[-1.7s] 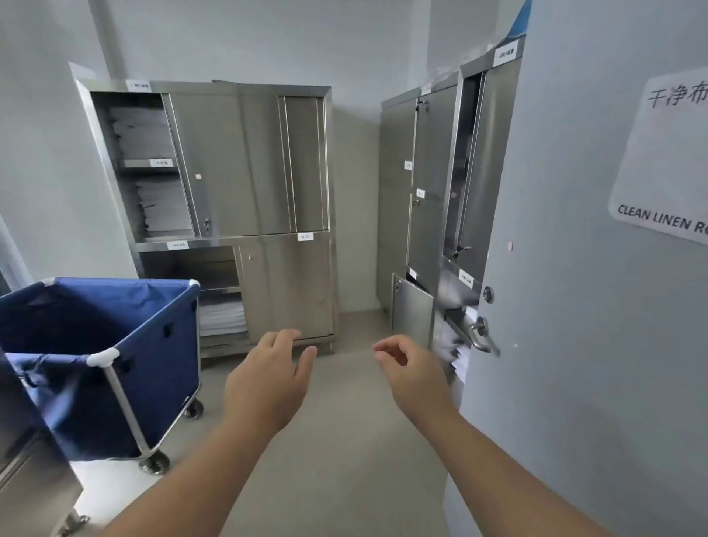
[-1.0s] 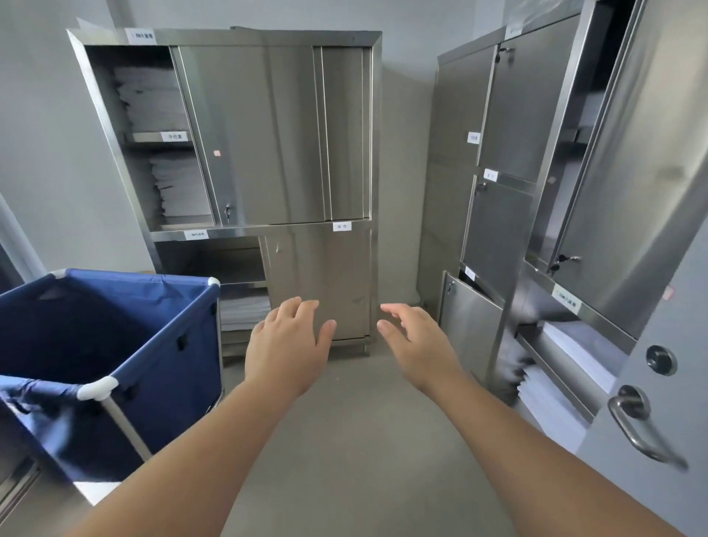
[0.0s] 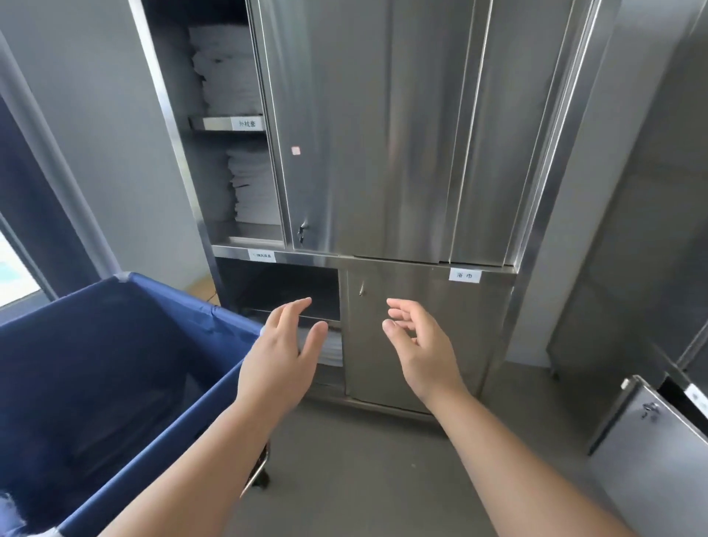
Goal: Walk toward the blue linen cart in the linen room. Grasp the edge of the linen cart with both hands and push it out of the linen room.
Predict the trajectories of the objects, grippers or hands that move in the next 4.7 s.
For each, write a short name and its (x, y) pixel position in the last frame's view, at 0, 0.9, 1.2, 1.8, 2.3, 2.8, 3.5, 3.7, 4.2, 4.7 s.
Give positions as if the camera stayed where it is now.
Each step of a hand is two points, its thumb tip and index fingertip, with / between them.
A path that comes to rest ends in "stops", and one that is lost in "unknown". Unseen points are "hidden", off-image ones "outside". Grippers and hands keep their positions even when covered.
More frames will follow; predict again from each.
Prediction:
blue linen cart: (116, 404) (116, 404) (116, 404) (116, 404) (116, 404) (123, 398) (129, 406) (131, 410) (151, 419) (177, 440)
left hand: (316, 320)/(309, 297) (236, 291)/(219, 286) (191, 297)/(177, 292) (158, 325)/(140, 324) (166, 369)/(145, 372) (186, 402)/(180, 430) (206, 413)/(190, 444) (216, 411)/(199, 445) (244, 429)/(227, 467) (290, 451)/(273, 492)
right hand: (388, 321)/(387, 302) (284, 257)/(277, 248) (246, 262)/(239, 254) (197, 303)/(186, 294) (197, 346)/(184, 333) (207, 387)/(193, 372) (235, 394)/(231, 397) (242, 396)/(238, 400) (268, 411)/(265, 413) (311, 426)/(305, 432)

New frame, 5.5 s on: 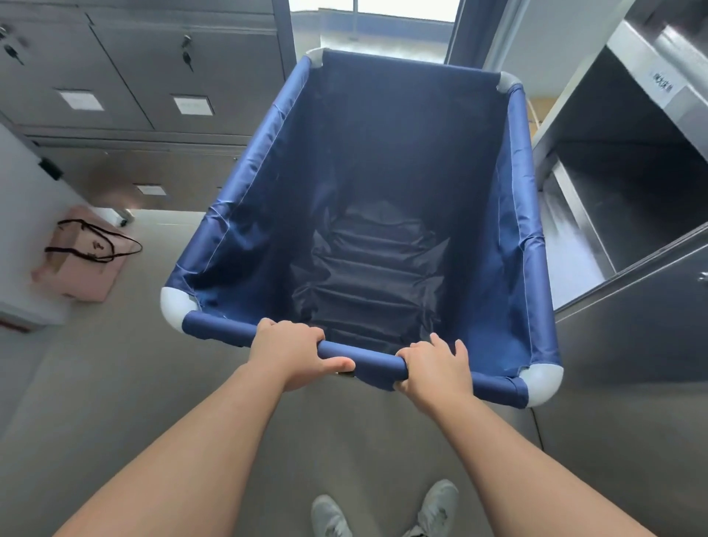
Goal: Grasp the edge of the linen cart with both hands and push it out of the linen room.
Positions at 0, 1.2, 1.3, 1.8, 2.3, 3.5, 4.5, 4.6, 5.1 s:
blue linen cart: (382, 219) (336, 341) (336, 344) (339, 376) (301, 362) (242, 337) (159, 318) (158, 309) (125, 307)
left hand: (352, 360)/(313, 356) (397, 501)/(352, 498) (408, 510)/(361, 507) (449, 512)/(398, 519) (428, 480)/(384, 474) (388, 405)/(331, 420) (325, 372)/(290, 406) (324, 370)/(288, 404) (297, 363)/(261, 400)
right hand: (397, 373)/(396, 364) (472, 468)/(446, 450) (479, 468)/(453, 452) (495, 446)/(468, 439) (437, 436)/(419, 406) (385, 345)/(371, 337) (324, 301)/(319, 307) (322, 299)/(315, 308) (294, 292)/(289, 301)

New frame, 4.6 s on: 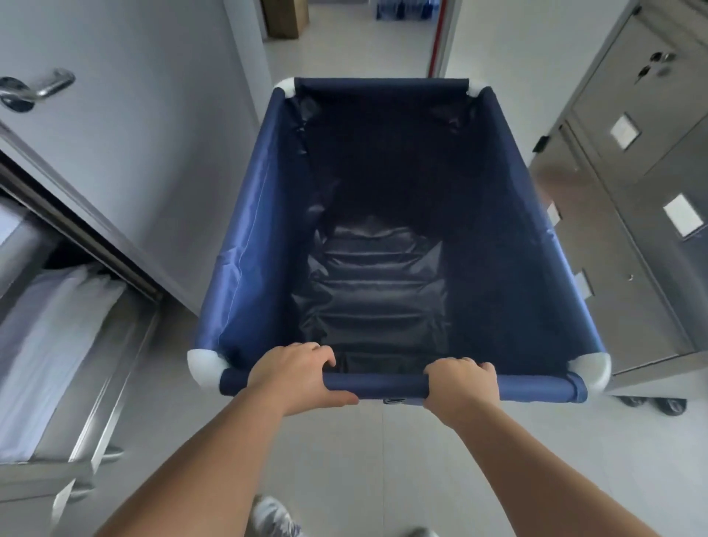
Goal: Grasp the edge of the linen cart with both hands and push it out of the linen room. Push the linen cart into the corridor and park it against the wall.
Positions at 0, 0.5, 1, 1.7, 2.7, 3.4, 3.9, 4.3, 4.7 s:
blue linen cart: (389, 238) (387, 221) (372, 179) (365, 125) (343, 63) (346, 25) (345, 5) outside outside
left hand: (357, 395)/(333, 363) (364, 366)/(337, 339) (359, 301)/(331, 295) (355, 223)/(330, 228) (339, 131)/(321, 142) (331, 81)/(316, 91) (331, 53)/(319, 65) (332, 37)/(320, 48) (336, 24)/(325, 33)
right hand: (440, 392)/(430, 385) (443, 359)/(433, 354) (430, 296)/(419, 293) (415, 219)/(405, 221) (385, 135)/(379, 138) (369, 90)/(367, 92) (365, 63)/(363, 65) (363, 45)/(362, 48) (368, 33)/(366, 35)

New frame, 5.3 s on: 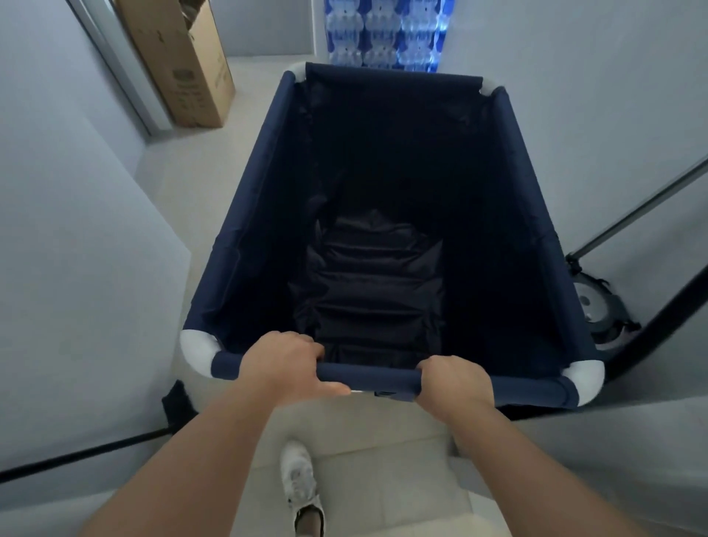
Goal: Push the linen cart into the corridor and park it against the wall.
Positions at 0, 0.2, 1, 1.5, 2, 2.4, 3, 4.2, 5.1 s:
blue linen cart: (392, 235) (391, 202) (421, 128) (435, 95) (443, 68) (446, 45) (460, 25) (477, 2) outside
left hand: (346, 384)/(312, 370) (347, 333)/(316, 323) (366, 216)/(340, 212) (384, 171)/(361, 171) (400, 132)/(380, 134) (414, 105)/(395, 110) (433, 81)/(412, 89) (478, 49)/(456, 65) (500, 24)/(485, 50)
right hand: (428, 385)/(421, 381) (422, 342)/(416, 339) (426, 233)/(420, 233) (438, 189)/(433, 189) (447, 150)/(442, 151) (458, 120)/(454, 123) (473, 92)/(469, 96) (510, 58)/(506, 62) (519, 26)/(518, 49)

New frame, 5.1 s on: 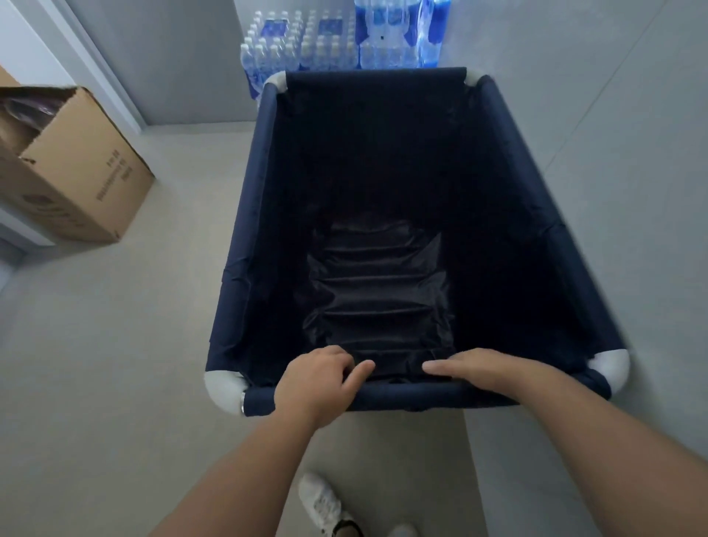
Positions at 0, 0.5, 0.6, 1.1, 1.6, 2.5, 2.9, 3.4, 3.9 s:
blue linen cart: (396, 241) (389, 229) (388, 229) (389, 226) (388, 230) (393, 219) (396, 217) (391, 222) (378, 232)
left hand: (371, 361)/(351, 379) (350, 337)/(342, 345) (351, 334)/(343, 341) (355, 332)/(345, 340) (361, 332)/(347, 341) (357, 324)/(345, 336) (353, 321)/(340, 336) (328, 307)/(322, 299) (289, 373)/(293, 349)
right hand: (418, 368)/(432, 373) (419, 347)/(433, 326) (418, 347)/(426, 326) (413, 354)/(420, 326) (411, 355)/(420, 329) (417, 333)/(426, 309) (422, 326)/(432, 305) (407, 344)/(412, 337) (387, 353)/(397, 339)

